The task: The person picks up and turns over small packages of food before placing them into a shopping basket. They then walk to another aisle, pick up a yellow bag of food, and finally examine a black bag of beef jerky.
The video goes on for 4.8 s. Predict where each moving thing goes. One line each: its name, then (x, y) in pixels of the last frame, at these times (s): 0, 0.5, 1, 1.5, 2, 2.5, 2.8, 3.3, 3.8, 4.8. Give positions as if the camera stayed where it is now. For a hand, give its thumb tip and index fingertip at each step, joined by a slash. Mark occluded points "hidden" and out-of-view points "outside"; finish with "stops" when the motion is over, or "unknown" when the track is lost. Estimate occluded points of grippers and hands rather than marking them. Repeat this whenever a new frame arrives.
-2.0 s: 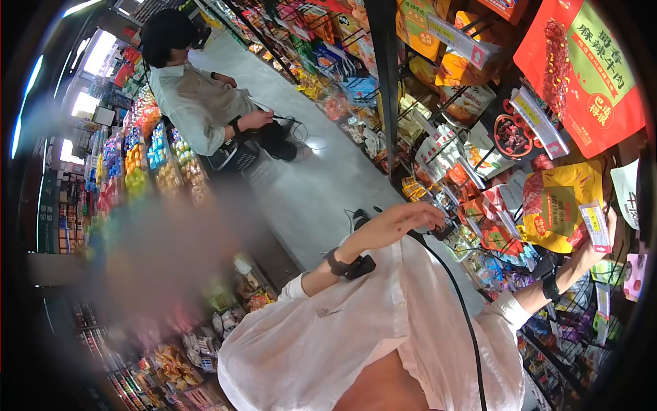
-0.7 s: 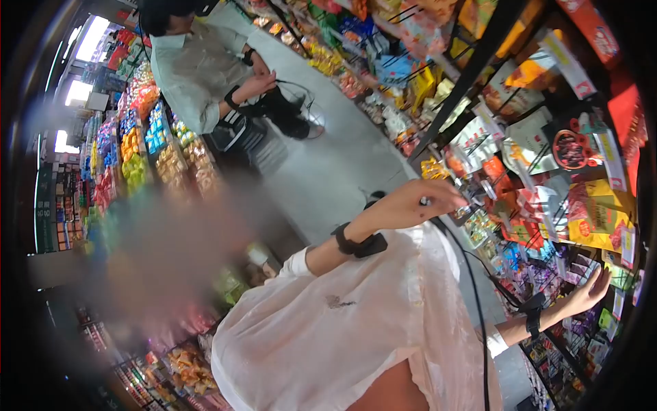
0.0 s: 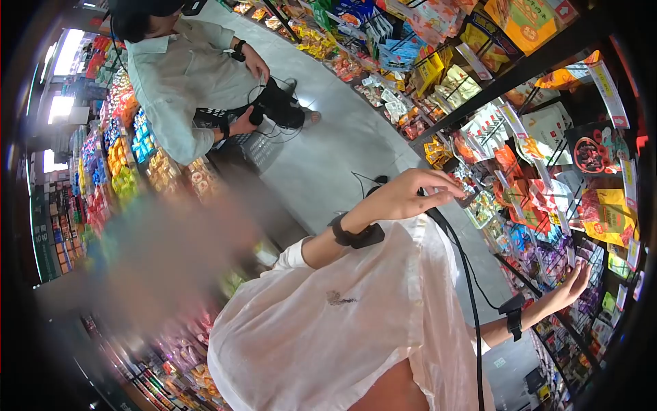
black beef jerky bag: (598, 153) (598, 153) (598, 153) (597, 148) (595, 151) (593, 147) (594, 144) (594, 149) (595, 147) (594, 185)
black smartphone: hidden hidden hidden hidden hidden hidden (320, 175) (482, 150) (380, 192) hidden
left hand: (453, 198)/(463, 196) (432, 183)/(442, 179) (416, 194)/(416, 186) (403, 204)/(406, 199) (362, 242)/(361, 233) (345, 253)/(341, 243) (309, 193)/(302, 178) (462, 189)/(464, 131) (372, 200)/(371, 185) (354, 251)/(352, 249)
right hand: (580, 269)/(588, 264) (584, 253)/(592, 248) (590, 190)/(606, 193) (593, 175)/(594, 170) (592, 179)/(590, 174) (591, 175)/(590, 173) (591, 174)/(590, 168) (594, 177)/(588, 177) (592, 179)/(588, 175) (589, 224)/(585, 219)

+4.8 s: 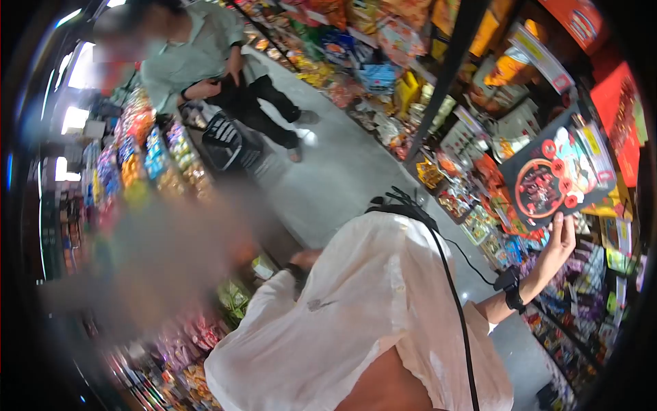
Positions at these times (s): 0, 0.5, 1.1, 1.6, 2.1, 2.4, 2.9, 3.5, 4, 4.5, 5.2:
black beef jerky bag: (557, 170) (467, 172) (474, 165) (419, 136) (446, 173) (469, 164) (397, 145) (375, 166) (360, 181) (365, 174) (406, 176)
left hand: (335, 259)/(335, 258) (411, 183)/(418, 173) (448, 199)/(438, 170) (436, 206)/(433, 181) (417, 223)/(419, 202) (428, 204)/(423, 165) (397, 194)/(395, 172) (359, 211)/(366, 190) (337, 222)/(347, 196) (336, 224)/(329, 180) (369, 244)/(346, 163)
right hand: (560, 213)/(555, 209) (486, 210)/(484, 200) (476, 205)/(472, 198) (438, 231)/(451, 182) (458, 210)/(473, 178) (471, 199)/(486, 176) (426, 207)/(429, 181) (401, 178)/(406, 161) (392, 162)/(397, 150) (397, 157)/(401, 145) (446, 156)/(450, 144)

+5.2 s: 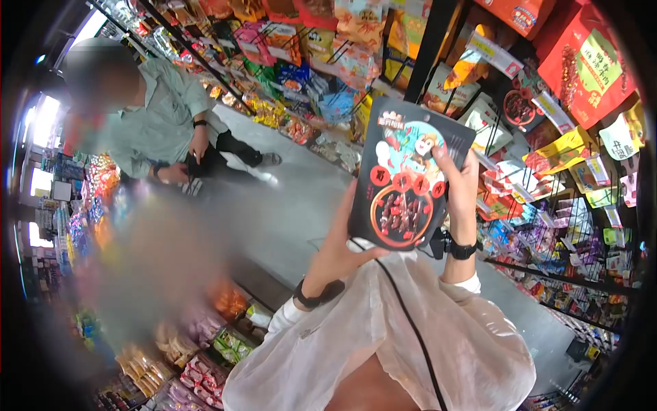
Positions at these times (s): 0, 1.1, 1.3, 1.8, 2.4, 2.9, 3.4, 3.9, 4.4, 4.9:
black beef jerky bag: (408, 175) (390, 136) (380, 143) (406, 159) (399, 169) (400, 189) (393, 172) (434, 158) (398, 149) (459, 168)
left hand: (386, 248)/(348, 178) (379, 197)/(364, 170) (364, 211)/(359, 182) (380, 222)/(381, 209) (370, 223)/(375, 210) (377, 233)/(382, 224) (364, 215)/(368, 203) (403, 228)/(406, 170) (383, 184)/(383, 169) (440, 203)/(435, 187)
right hand: (436, 150)/(436, 140) (442, 168)/(445, 122) (447, 155)/(456, 121) (440, 138)/(440, 119) (428, 136)/(414, 118) (436, 172)/(406, 151) (438, 139)/(425, 135) (473, 143)/(459, 143) (455, 169)/(478, 120) (480, 178)/(482, 152)

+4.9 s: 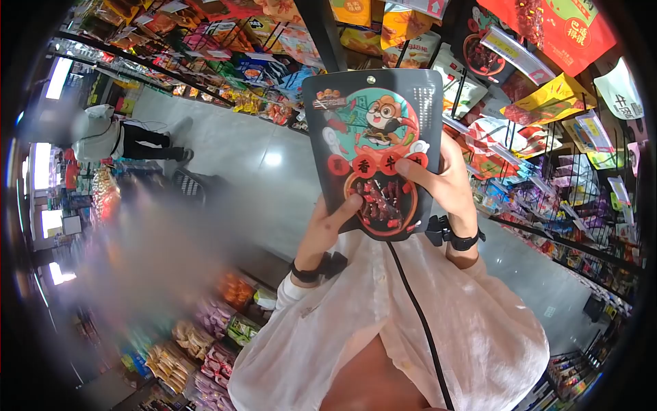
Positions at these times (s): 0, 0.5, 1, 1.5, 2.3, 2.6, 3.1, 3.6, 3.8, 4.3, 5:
black beef jerky bag: (375, 152) (436, 152) (453, 166) (446, 156) (450, 164) (437, 146) (433, 137) (438, 135) (438, 135) (436, 139) (446, 143)
left hand: (357, 196)/(359, 175) (423, 194)/(419, 174) (436, 205)/(432, 183) (429, 199)/(426, 179) (418, 127)/(411, 107) (402, 123)/(390, 101) (377, 168)/(382, 157) (348, 278)/(346, 273) (356, 285)/(353, 282) (354, 278)/(351, 276) (317, 204)/(305, 187)
right hand: (399, 164)/(399, 129) (456, 144)/(451, 121) (472, 138)/(461, 115) (482, 128)/(472, 113) (481, 148)/(472, 127) (466, 169)/(456, 155) (465, 155)/(457, 142) (472, 155)/(461, 141) (471, 154)/(460, 140) (470, 158)/(458, 143) (478, 159)/(466, 145)

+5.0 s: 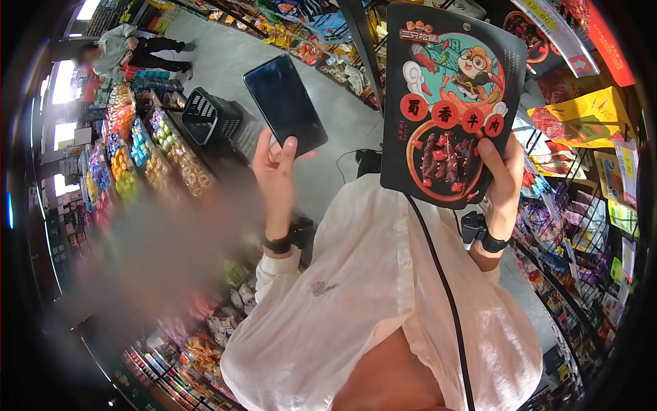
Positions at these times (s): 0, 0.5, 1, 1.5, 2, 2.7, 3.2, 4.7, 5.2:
black beef jerky bag: (449, 107) (449, 107) (451, 110) (442, 110) (418, 103) (266, 60) (231, 70) (262, 82) (268, 80)
black smartphone: (285, 106) (293, 109) (320, 208) hidden hidden hidden hidden hidden hidden
left hand: (290, 137)/(285, 118) (305, 150)/(295, 126) (312, 212)/(312, 200) (328, 259)/(328, 256) (319, 259)/(319, 256) (224, 100)/(227, 81) (211, 97)/(230, 90) (236, 140)/(247, 113) (239, 139)/(250, 113)
right hand: (483, 138)/(474, 118) (483, 142)/(474, 123) (483, 146)/(474, 130) (477, 145)/(467, 129) (455, 130)/(445, 116) (280, 76)/(288, 63) (247, 71)/(257, 41) (276, 75)/(290, 59) (279, 86)/(299, 57)

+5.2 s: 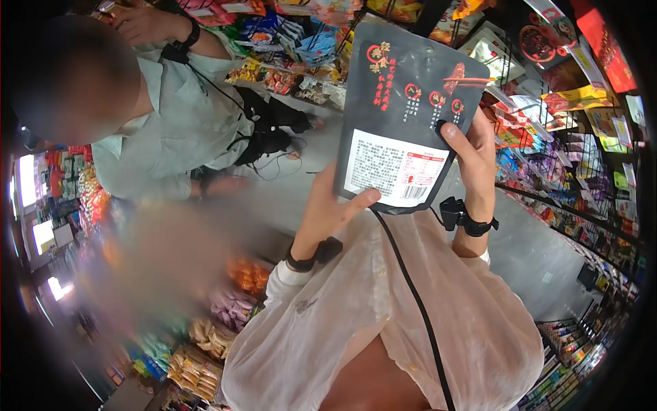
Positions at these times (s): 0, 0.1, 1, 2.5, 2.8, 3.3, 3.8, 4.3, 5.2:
black beef jerky bag: (407, 118) (414, 121) (491, 159) (486, 333) (494, 289) (496, 261) (493, 214) (481, 193) (542, 190)
left hand: (377, 193)/(366, 159) (383, 191)/(373, 158) (401, 186)/(404, 141) (420, 310)/(465, 260) (417, 296)/(443, 246) (423, 277)/(445, 224) (424, 250)/(438, 196) (427, 222)/(435, 191) (483, 218)/(495, 185)
right hand: (442, 127)/(444, 93) (445, 131)/(450, 97) (503, 194)/(534, 158) (526, 325)/(532, 314) (533, 275)/(542, 240) (570, 316)/(582, 270) (553, 238)/(562, 220) (533, 191)/(540, 170) (546, 221)/(550, 202)

